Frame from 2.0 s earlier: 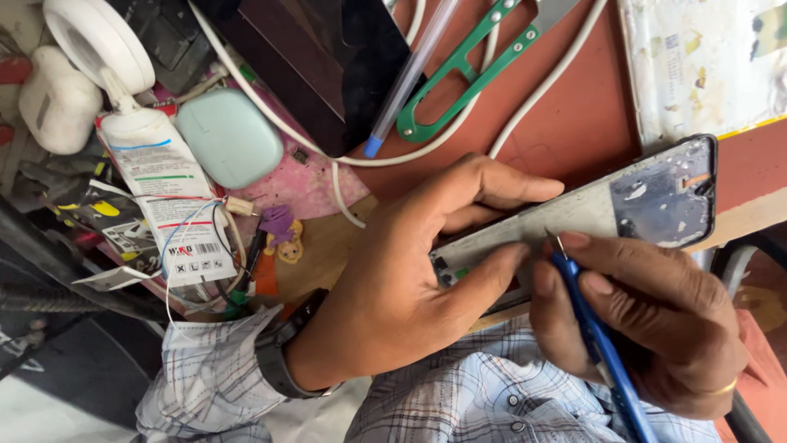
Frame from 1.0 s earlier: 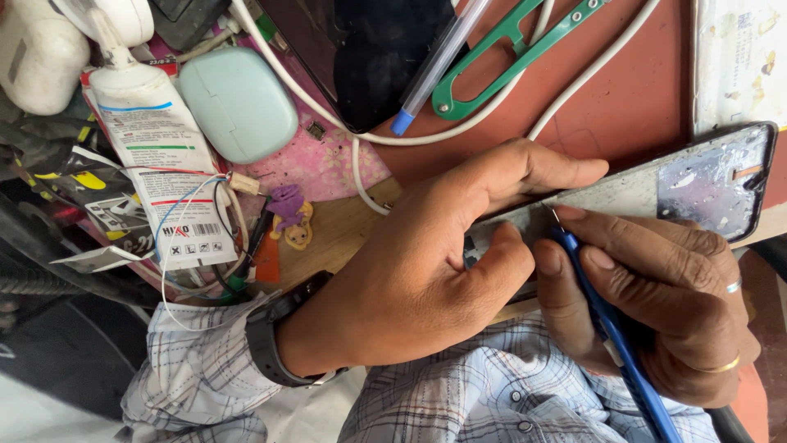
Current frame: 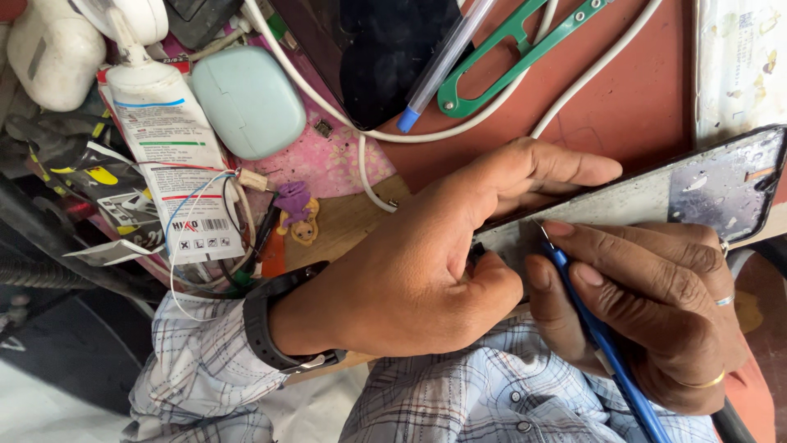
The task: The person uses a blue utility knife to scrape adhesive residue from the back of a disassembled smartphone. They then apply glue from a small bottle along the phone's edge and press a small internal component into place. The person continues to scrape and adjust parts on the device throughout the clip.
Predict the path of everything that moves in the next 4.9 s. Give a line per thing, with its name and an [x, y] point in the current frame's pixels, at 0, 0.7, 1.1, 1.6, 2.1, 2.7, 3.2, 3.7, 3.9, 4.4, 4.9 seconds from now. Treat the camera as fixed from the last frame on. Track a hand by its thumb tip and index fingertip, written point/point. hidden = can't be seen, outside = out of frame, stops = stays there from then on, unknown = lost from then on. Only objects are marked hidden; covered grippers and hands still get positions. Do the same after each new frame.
disassembled smartphone frame: [630, 209] outside outside outside outside outside outside outside outside outside outside
blue utility knife: [603, 340] outside outside [777, 286] outside outside outside outside outside outside outside
left hand: [490, 271]/[591, 176] [669, 198]/[786, 103] [674, 201]/outside [661, 203]/[764, 115] [717, 209]/outside [714, 204]/outside [783, 192]/outside [783, 180]/outside [764, 185]/outside [744, 195]/outside [761, 182]/outside
right hand: [528, 268]/[587, 281] [694, 199]/[781, 209] [729, 192]/outside [695, 207]/[778, 216] [769, 205]/outside [767, 189]/outside outside outside outside outside outside

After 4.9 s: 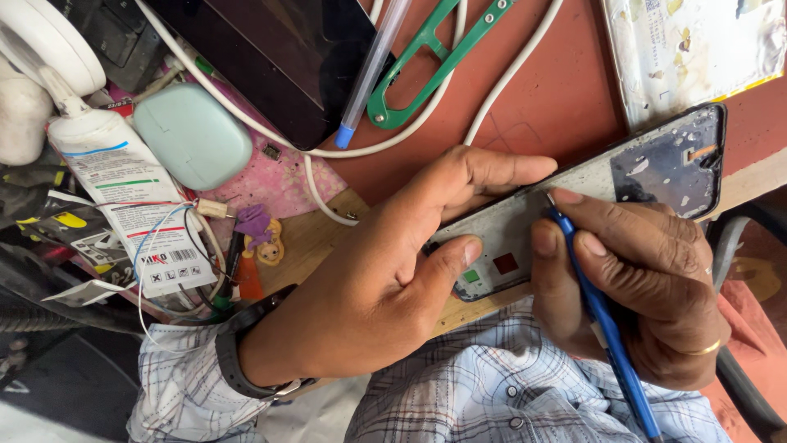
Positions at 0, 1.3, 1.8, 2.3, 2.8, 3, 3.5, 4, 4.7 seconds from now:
disassembled smartphone frame: [578, 192] [719, 191] [696, 256] [743, 285] [703, 242] [701, 240] [696, 205] [671, 211] [681, 193]
blue utility knife: [603, 322] [703, 343] [731, 393] [776, 403] [725, 361] [774, 381] [702, 326] [703, 328] [709, 317]
left hand: [464, 257]/[540, 161] [574, 262]/[663, 156] [553, 309]/[635, 218] [577, 338]/[664, 242] [563, 296]/[640, 201] [554, 298]/[629, 206] [568, 264]/[632, 161] [545, 267]/[616, 173] [555, 257]/[622, 155]
right hand: [545, 232]/[593, 247] [613, 237]/[699, 263] [659, 262]/[736, 302] [718, 277]/[774, 309] [671, 258]/[748, 277] [699, 227]/outside [652, 239]/[714, 250] [639, 231]/[721, 251] [623, 205]/[659, 200]

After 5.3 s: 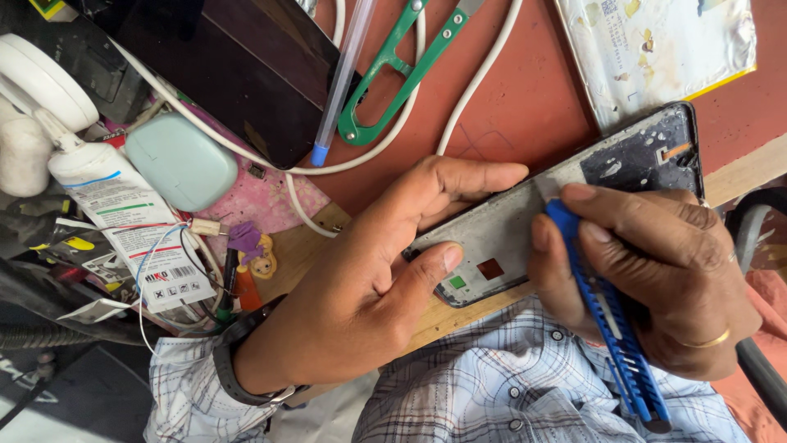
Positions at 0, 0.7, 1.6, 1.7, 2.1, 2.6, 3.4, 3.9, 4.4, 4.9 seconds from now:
disassembled smartphone frame: [553, 202] [557, 208] [581, 194] [582, 195] [558, 219] [536, 264] [522, 273] [477, 257] [476, 260] [462, 253]
blue utility knife: [605, 308] [604, 317] [626, 307] [633, 303] [614, 319] [596, 355] [572, 388] [499, 381] [495, 392] [483, 375]
left hand: [457, 257]/[506, 171] [458, 266]/[507, 178] [480, 252]/[529, 166] [481, 253]/[530, 168] [461, 271]/[509, 187] [440, 311]/[489, 224] [414, 329]/[465, 238] [382, 315]/[431, 226] [371, 318]/[425, 226] [361, 311]/[418, 220]
right hand: [548, 230]/[583, 232] [546, 233]/[581, 232] [546, 220]/[582, 210] [557, 214]/[594, 214] [555, 246]/[621, 249] [540, 272]/[603, 277] [514, 283]/[564, 315] [452, 282]/[480, 314] [441, 291]/[471, 324] [442, 283]/[466, 315]

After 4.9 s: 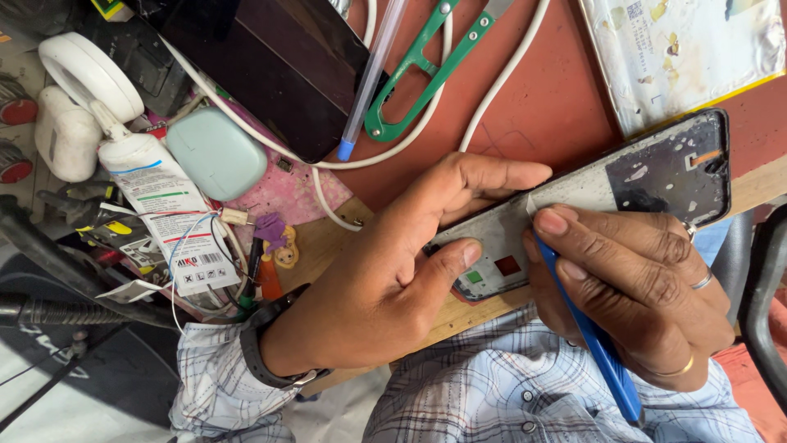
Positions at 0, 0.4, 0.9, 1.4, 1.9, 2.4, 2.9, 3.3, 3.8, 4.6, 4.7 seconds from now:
disassembled smartphone frame: [578, 202] [576, 189] [585, 184] [571, 194] [547, 185] [531, 211] [540, 197] [545, 204] [534, 204] [497, 228] [497, 227]
blue utility knife: [585, 325] [583, 316] [596, 310] [576, 320] [598, 311] [576, 327] [561, 319] [570, 319] [545, 325] [531, 339] [525, 339]
left hand: [467, 261]/[532, 172] [460, 255]/[522, 169] [473, 247]/[538, 157] [458, 258]/[520, 171] [443, 248]/[503, 161] [433, 263]/[491, 183] [443, 255]/[496, 176] [456, 254]/[503, 181] [433, 260]/[488, 184] [404, 277]/[457, 202] [404, 277]/[458, 199]
right hand: [534, 243]/[572, 265] [529, 227]/[566, 256] [550, 249]/[582, 252] [518, 231]/[561, 260] [550, 242]/[574, 223] [554, 228]/[560, 224] [506, 229]/[546, 233] [530, 243]/[560, 240] [503, 265]/[530, 251] [506, 274]/[518, 262] [499, 272]/[514, 263]

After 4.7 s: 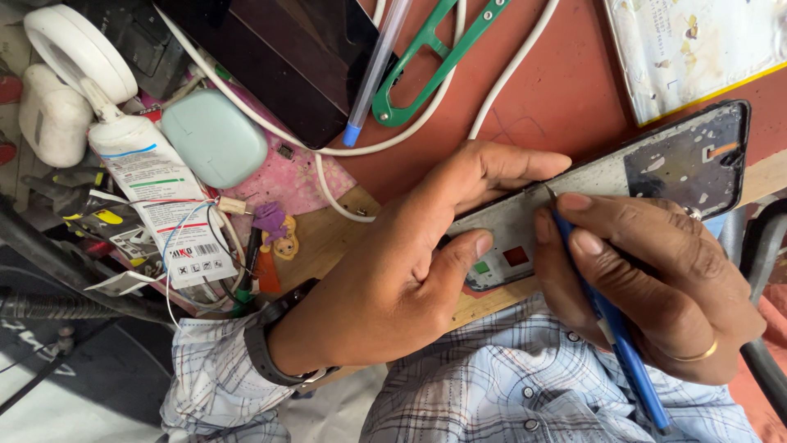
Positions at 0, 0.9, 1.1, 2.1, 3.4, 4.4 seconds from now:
disassembled smartphone frame: [598, 190] [519, 238] [515, 252] [555, 245] [536, 190] [572, 196]
blue utility knife: [607, 315] [600, 354] [510, 377] [519, 371] [494, 326] [546, 319]
left hand: [480, 250]/[550, 161] [405, 294]/[471, 202] [399, 305]/[470, 196] [416, 290]/[466, 197] [425, 242]/[460, 186] [438, 245]/[470, 192]
right hand: [570, 247]/[596, 234] [571, 277]/[559, 274] [464, 311]/[492, 304] [476, 310]/[494, 298] [450, 259]/[439, 252] [507, 249]/[523, 254]

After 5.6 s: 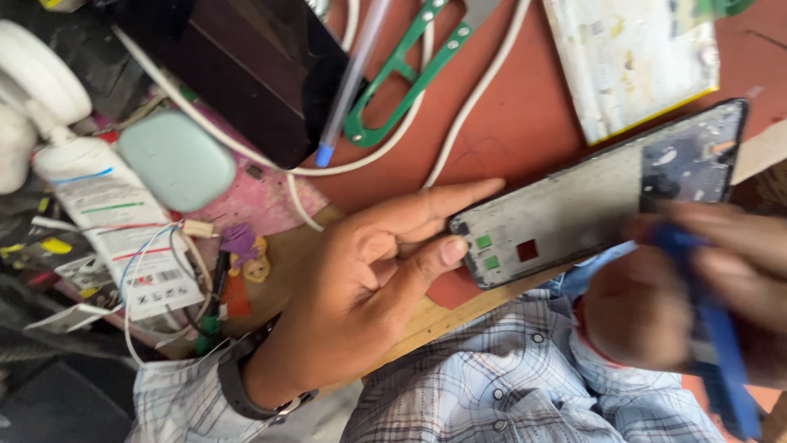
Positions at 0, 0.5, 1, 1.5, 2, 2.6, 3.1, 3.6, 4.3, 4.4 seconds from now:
disassembled smartphone frame: [599, 197] [625, 198] [630, 188] [633, 180] [633, 178] [634, 177] [631, 177] [642, 181] [608, 172] [606, 168]
blue utility knife: [711, 330] [714, 316] [717, 305] [747, 295] [744, 288] [732, 288] [728, 286] outside [748, 237] [745, 233]
left hand: [461, 245]/[490, 185] [483, 247]/[501, 187] [492, 239]/[504, 178] [498, 230]/[505, 174] [510, 227]/[510, 167] [513, 224]/[514, 166] [509, 225]/[511, 167] [529, 260]/[543, 152] [540, 292]/[550, 150] [536, 283]/[549, 145]
right hand: [647, 245]/[660, 221] outside [674, 234]/[715, 233] [725, 225]/[755, 226] [675, 228]/[744, 213] [645, 236]/[736, 208] [647, 238]/[734, 215] outside [692, 173]/[750, 159] [689, 166]/[745, 156]

